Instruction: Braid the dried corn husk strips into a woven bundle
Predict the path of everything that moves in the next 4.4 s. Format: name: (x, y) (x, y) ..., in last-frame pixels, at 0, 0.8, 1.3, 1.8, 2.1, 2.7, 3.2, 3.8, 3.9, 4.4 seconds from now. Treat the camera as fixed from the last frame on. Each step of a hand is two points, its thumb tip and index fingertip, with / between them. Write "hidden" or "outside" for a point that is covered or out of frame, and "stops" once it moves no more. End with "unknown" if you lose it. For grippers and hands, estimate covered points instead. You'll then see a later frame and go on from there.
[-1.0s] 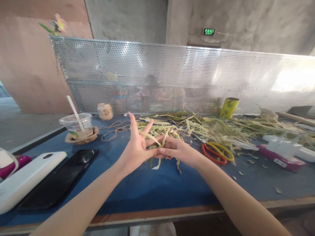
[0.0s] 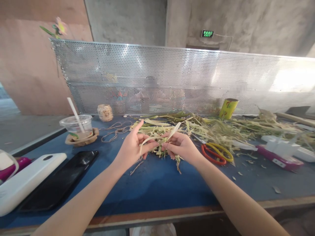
left hand: (159, 144)/(142, 119) (157, 142)/(148, 123) (156, 141)/(143, 118) (159, 153)/(144, 126) (161, 147)/(139, 119) (164, 144)/(141, 120) (167, 151)/(148, 122) (160, 141)/(145, 121) (158, 138)/(141, 120) (160, 139)/(139, 116)
right hand: (161, 146)/(159, 138) (158, 148)/(160, 148) (162, 142)/(164, 146) (162, 143)/(164, 146) (164, 136)/(159, 138) (164, 138)/(156, 137) (167, 134)/(160, 138) (166, 144)/(160, 135) (166, 142)/(161, 135) (159, 143)/(158, 143)

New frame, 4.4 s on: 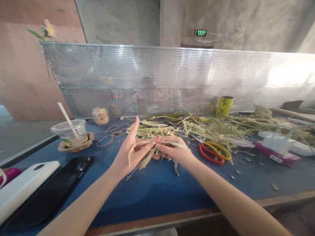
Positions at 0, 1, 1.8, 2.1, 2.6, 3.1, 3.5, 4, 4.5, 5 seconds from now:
left hand: (155, 142)/(134, 119) (162, 155)/(133, 126) (154, 145)/(147, 132) (155, 148)/(148, 134) (155, 144)/(146, 128) (152, 145)/(143, 129) (156, 151)/(145, 132) (154, 148)/(145, 135) (155, 148)/(142, 132) (158, 149)/(158, 136)
right hand: (155, 146)/(154, 146) (156, 144)/(159, 147) (165, 149)/(156, 145) (157, 155)/(153, 158) (157, 143)/(160, 146) (160, 150)/(162, 152) (154, 160)/(154, 163) (166, 151)/(159, 154) (157, 150)/(158, 151) (155, 144)/(157, 151)

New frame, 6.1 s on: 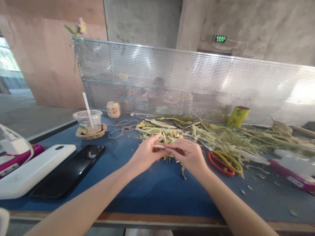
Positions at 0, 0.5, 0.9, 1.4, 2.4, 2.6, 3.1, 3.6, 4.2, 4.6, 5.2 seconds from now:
braided corn husk strips: (164, 147) (168, 145) (167, 144) (166, 151) (164, 148) (164, 142) (164, 142) (167, 140) (167, 141) (170, 140) (168, 144)
left hand: (170, 152)/(162, 131) (170, 146)/(167, 135) (171, 150)/(165, 135) (172, 153)/(168, 137) (169, 150)/(168, 137) (165, 140)/(165, 143) (164, 138)/(164, 142) (166, 139)/(166, 132) (165, 139)/(157, 128) (164, 137)/(154, 125) (172, 146)/(154, 124)
right hand: (169, 149)/(164, 148) (170, 149)/(173, 144) (172, 143)/(170, 141) (172, 150)/(171, 151) (166, 155)/(166, 157) (166, 157)/(168, 157) (165, 152)/(168, 161) (169, 142)/(169, 139) (172, 142)/(171, 142) (176, 137)/(177, 139) (169, 141)/(173, 146)

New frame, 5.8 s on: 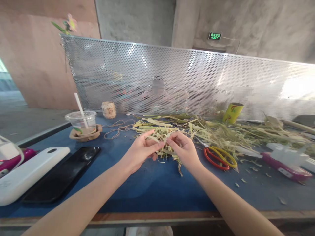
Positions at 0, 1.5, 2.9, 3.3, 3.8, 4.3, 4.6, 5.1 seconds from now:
left hand: (165, 143)/(153, 128) (163, 145)/(145, 124) (164, 146)/(142, 115) (164, 149)/(139, 114) (167, 147)/(142, 117) (168, 147)/(143, 121) (170, 150)/(145, 122) (164, 143)/(137, 122)
right hand: (167, 140)/(169, 144) (169, 145)/(172, 151) (161, 146)/(163, 144) (166, 140)/(167, 143) (165, 140)/(161, 147) (167, 142)/(168, 144) (166, 140)/(166, 143) (167, 146)/(172, 149)

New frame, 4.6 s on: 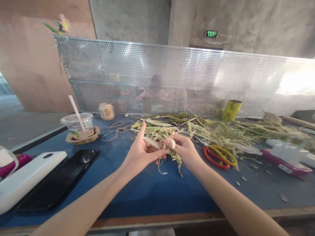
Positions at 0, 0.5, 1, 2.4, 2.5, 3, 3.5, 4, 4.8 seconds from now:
braided corn husk strips: (166, 146) (160, 144) (162, 145) (165, 142) (165, 143) (162, 145) (157, 141) stops
left hand: (169, 151)/(143, 123) (163, 144)/(135, 123) (163, 145)/(136, 122) (165, 143)/(154, 128) (165, 143)/(156, 129) (167, 149)/(161, 131) (161, 144)/(161, 143) (161, 147)/(161, 134) (159, 146)/(152, 126)
right hand: (164, 141)/(164, 144) (165, 147)/(171, 149) (161, 147)/(159, 145) (164, 139)/(159, 142) (165, 140)/(161, 144) (167, 145)/(164, 134) (164, 155)/(157, 157) (166, 142)/(164, 143) (159, 156)/(155, 159)

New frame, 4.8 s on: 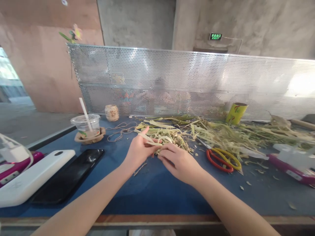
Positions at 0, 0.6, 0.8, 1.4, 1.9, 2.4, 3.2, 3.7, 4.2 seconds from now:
left hand: (162, 146)/(155, 127) (163, 149)/(149, 128) (165, 152)/(149, 128) (166, 152)/(157, 134) (167, 146)/(153, 130) (168, 149)/(164, 138) (169, 148)/(168, 137) (166, 149)/(152, 130) (165, 143)/(154, 130)
right hand: (162, 156)/(158, 159) (167, 153)/(164, 155) (165, 148)/(164, 153) (165, 151)/(165, 149) (163, 147)/(170, 149) (164, 146)/(168, 143) (166, 141)/(172, 147) (165, 149)/(159, 149) (167, 151)/(163, 151)

